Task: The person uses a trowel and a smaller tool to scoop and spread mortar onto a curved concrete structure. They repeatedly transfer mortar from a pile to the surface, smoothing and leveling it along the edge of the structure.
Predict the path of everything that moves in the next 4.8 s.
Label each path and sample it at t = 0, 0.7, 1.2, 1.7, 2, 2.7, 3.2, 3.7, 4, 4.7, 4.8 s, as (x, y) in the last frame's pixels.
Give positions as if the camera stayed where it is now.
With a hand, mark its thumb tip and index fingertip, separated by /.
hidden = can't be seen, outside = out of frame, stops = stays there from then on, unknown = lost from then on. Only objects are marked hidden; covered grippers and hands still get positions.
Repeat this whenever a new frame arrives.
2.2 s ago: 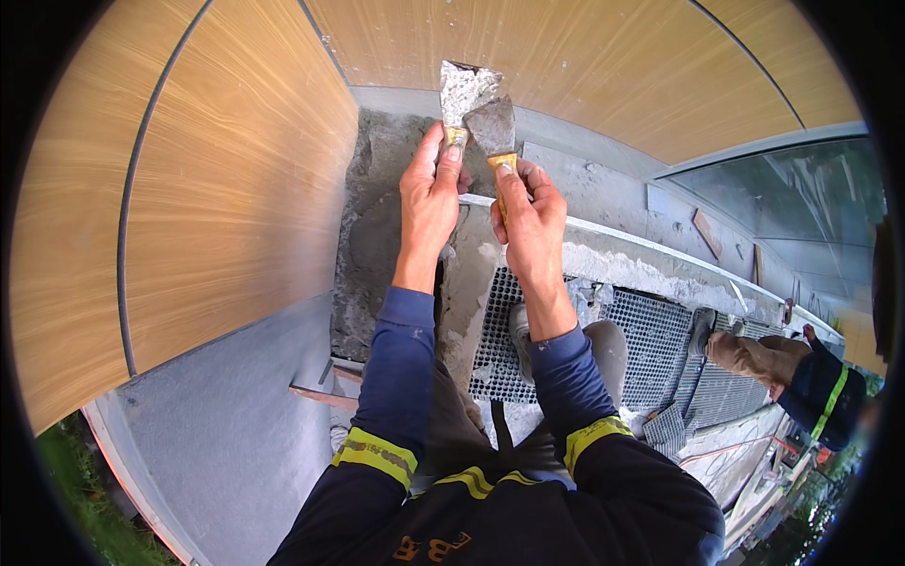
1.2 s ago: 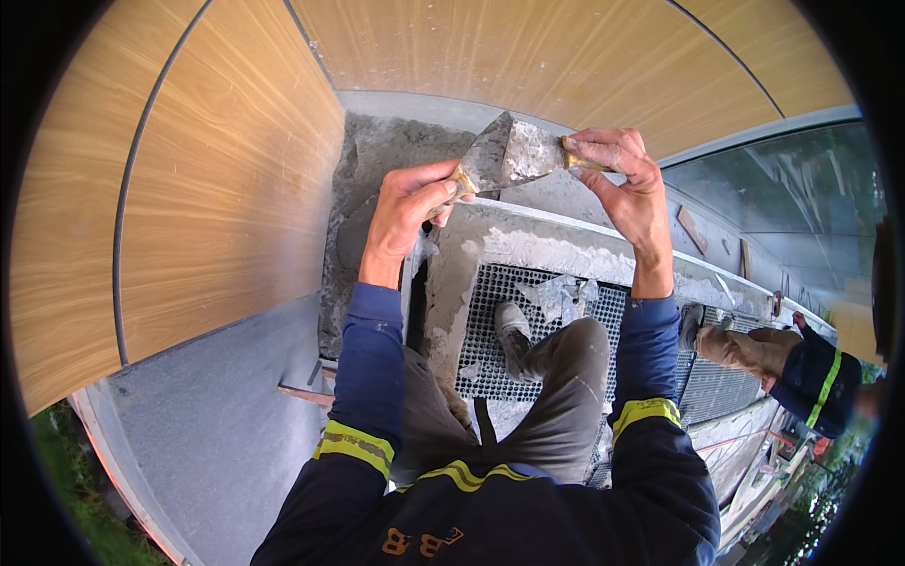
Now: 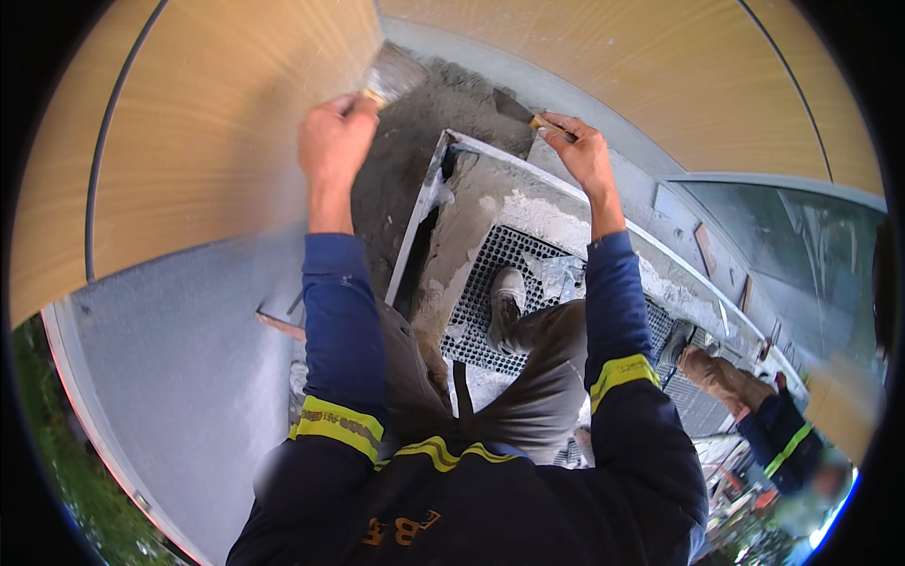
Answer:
wide mortar-crusted scraper with yellow handle: (382, 88) (356, 85) (368, 82) (368, 80) (348, 79) (359, 78) (356, 80) (364, 78) (415, 86) (423, 49) (428, 49)
narrow putty knife with yellow handle: (533, 120) (482, 142) (480, 139) (489, 140) (508, 140) (457, 154) (452, 160) (447, 163) (523, 104) (548, 154) (537, 152)
left hand: (369, 104)/(364, 106) (345, 98)/(343, 124) (358, 97)/(354, 112) (355, 98)/(352, 104) (336, 97)/(339, 100) (343, 96)/(352, 102) (342, 98)/(349, 96) (348, 94)/(354, 93) (395, 99)/(397, 89) (409, 73)/(406, 57) (413, 78)/(408, 60)
right hand: (545, 133)/(545, 117) (493, 139)/(489, 135) (493, 137)/(487, 132) (502, 138)/(501, 131) (513, 142)/(515, 145) (449, 169)/(461, 154) (443, 175)/(453, 161) (449, 174)/(455, 166) (521, 133)/(521, 105) (560, 169)/(547, 155) (550, 170)/(533, 160)

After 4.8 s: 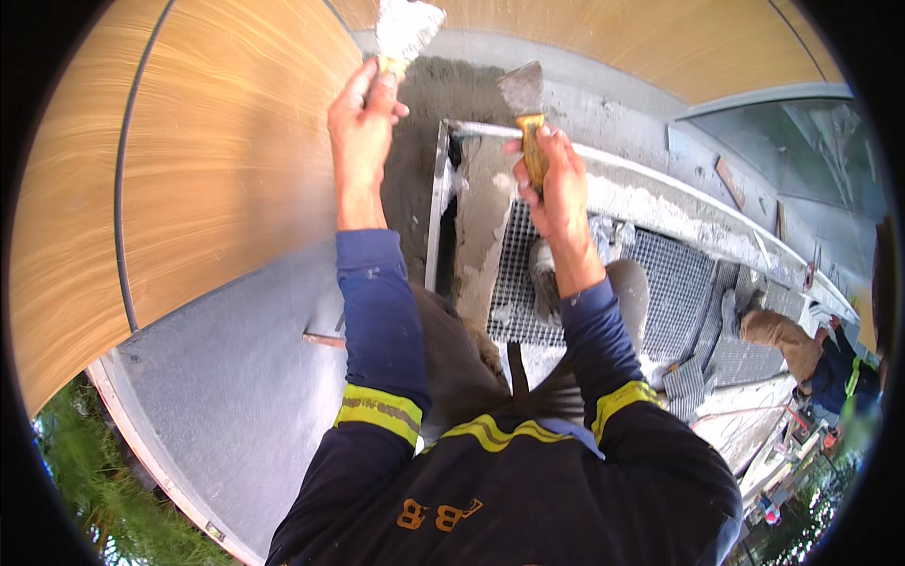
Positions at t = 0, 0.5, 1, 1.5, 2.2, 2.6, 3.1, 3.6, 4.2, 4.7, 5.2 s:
wide mortar-crusted scraper with yellow handle: (397, 50) (458, 48) (454, 30) (474, 80) (471, 63) (333, 83) (329, 83) (348, 73) (341, 78) (344, 77) (372, 62)
narrow putty knife with yellow handle: (529, 117) (502, 49) (501, 61) (561, 77) (572, 68) (514, 118) (480, 125) (476, 122) (485, 121) (482, 123) (528, 91)
left hand: (391, 79)/(383, 65) (449, 78)/(446, 61) (454, 64)/(440, 45) (448, 96)/(461, 79) (452, 81)/(445, 59) (329, 99)/(332, 97) (320, 105)/(322, 103) (339, 96)/(337, 92) (333, 97)/(332, 98) (333, 101)/(333, 96) (373, 88)/(370, 86)
right hand: (545, 131)/(528, 126) (521, 60)/(502, 66) (524, 76)/(506, 81) (581, 103)/(578, 71) (593, 105)/(593, 74) (528, 116)/(524, 110) (483, 118)/(490, 114) (480, 116)/(488, 111) (489, 117)/(495, 112) (487, 120)/(496, 114) (529, 100)/(537, 103)

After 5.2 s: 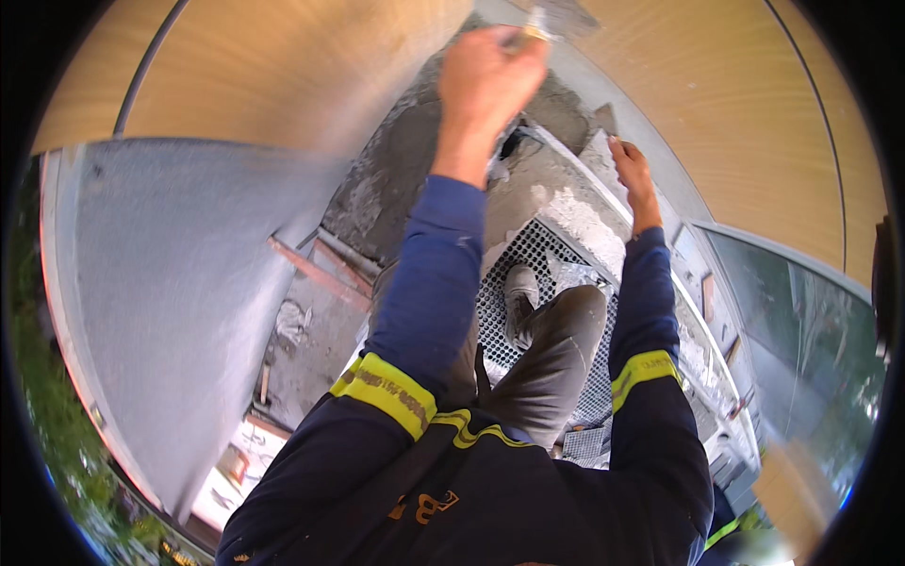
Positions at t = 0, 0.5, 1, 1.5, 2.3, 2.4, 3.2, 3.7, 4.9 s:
wide mortar-crusted scraper with yellow handle: (542, 25) (623, 202) (668, 393) (720, 366) (711, 303) (705, 303) (299, 430) (362, 535) (294, 538)
narrow putty knife with yellow handle: (612, 133) (654, 265) (709, 393) (760, 369) (756, 290) (752, 288) (298, 433) (351, 536) (286, 536)
left hand: (529, 47)/(518, 43) (628, 226)/(627, 235) (659, 452)/(624, 401) unknown
right hand: (609, 141)/(611, 147) (637, 271)/(632, 273) (671, 415)/(683, 412) (717, 389)/(727, 390) (719, 314)/(717, 311) (714, 315)/(715, 311) (324, 434)/(329, 427) (366, 535)/(362, 534) (295, 539)/(293, 536)

